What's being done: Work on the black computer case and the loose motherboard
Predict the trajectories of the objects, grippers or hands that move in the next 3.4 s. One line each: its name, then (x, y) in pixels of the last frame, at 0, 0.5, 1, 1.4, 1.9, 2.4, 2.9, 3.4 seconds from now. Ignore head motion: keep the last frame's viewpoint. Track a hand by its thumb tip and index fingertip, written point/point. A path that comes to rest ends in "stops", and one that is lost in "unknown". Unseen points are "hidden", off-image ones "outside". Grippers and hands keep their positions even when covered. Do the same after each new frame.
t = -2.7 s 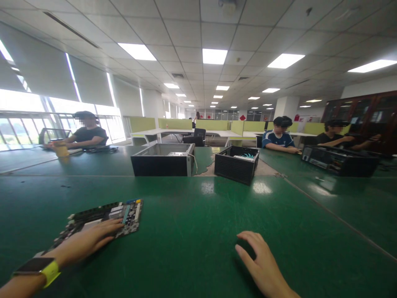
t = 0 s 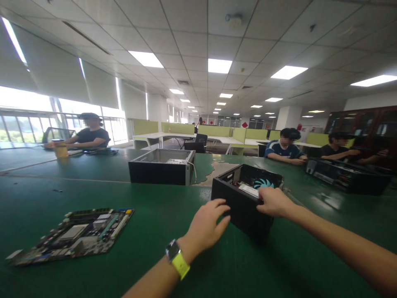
black computer case with teal fan: (247, 199) (255, 250) outside outside (208, 295) stops
left hand: (229, 218)/(230, 209) (261, 246)/(256, 240) outside (199, 277)/(205, 268) (200, 272)/(205, 270) (200, 276)/(206, 271) stops
right hand: (260, 205)/(262, 200) (261, 234)/(260, 240) outside (226, 276)/(222, 257) (228, 270)/(221, 256) (225, 269)/(220, 255) (228, 268)/(220, 255) (225, 270)/(219, 254)

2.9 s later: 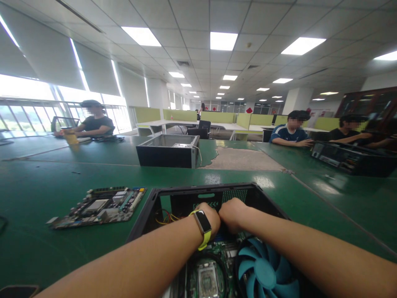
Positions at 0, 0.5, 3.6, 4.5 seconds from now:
loose motherboard: (102, 207) (102, 207) (168, 242) (199, 292)
left hand: (208, 241)/(216, 235) (209, 240)/(215, 233) (194, 269)/(191, 239) (186, 248)/(190, 247)
right hand: (234, 232)/(227, 223) (231, 234)/(226, 222) (187, 275)/(187, 281) (221, 248)/(215, 250)

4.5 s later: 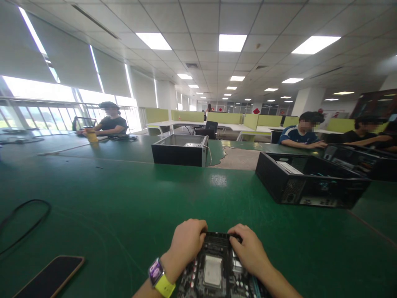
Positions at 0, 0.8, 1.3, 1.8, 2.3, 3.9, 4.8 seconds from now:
loose motherboard: (218, 272) (219, 273) (221, 271) (220, 263) (176, 210) hidden (101, 203)
black computer case with teal fan: (309, 180) (309, 180) (309, 180) (309, 180) (309, 180) (307, 180) (301, 228)
right hand: (235, 238)/(228, 240) (236, 240)/(230, 237) (231, 233)/(228, 233) (238, 217)/(236, 219) (241, 214)/(238, 216) (281, 178)/(288, 176) (300, 192)/(315, 204)

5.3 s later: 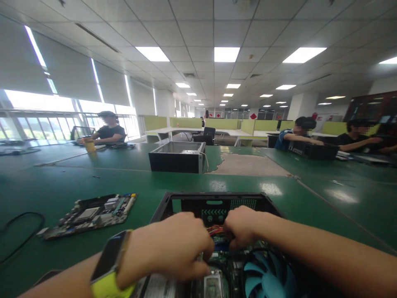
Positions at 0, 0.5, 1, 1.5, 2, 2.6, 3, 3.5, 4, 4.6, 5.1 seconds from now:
left hand: (203, 271)/(199, 268) (210, 245)/(217, 238) (214, 249)/(220, 244) (215, 250)/(222, 242) (212, 247)/(222, 243) (215, 247)/(222, 242) stops
right hand: (234, 249)/(233, 237) (242, 246)/(233, 238) (246, 245)/(236, 233) (245, 245)/(235, 232) (244, 242)/(236, 230) (244, 243)/(236, 230) (244, 244)/(237, 230) stops

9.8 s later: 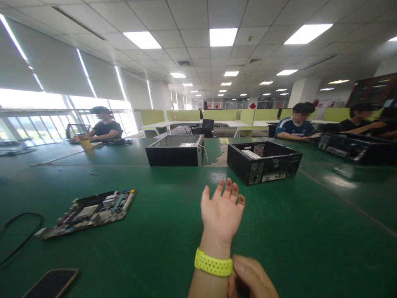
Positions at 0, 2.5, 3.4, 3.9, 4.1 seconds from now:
loose motherboard: (93, 213) (233, 272) (232, 279) stops

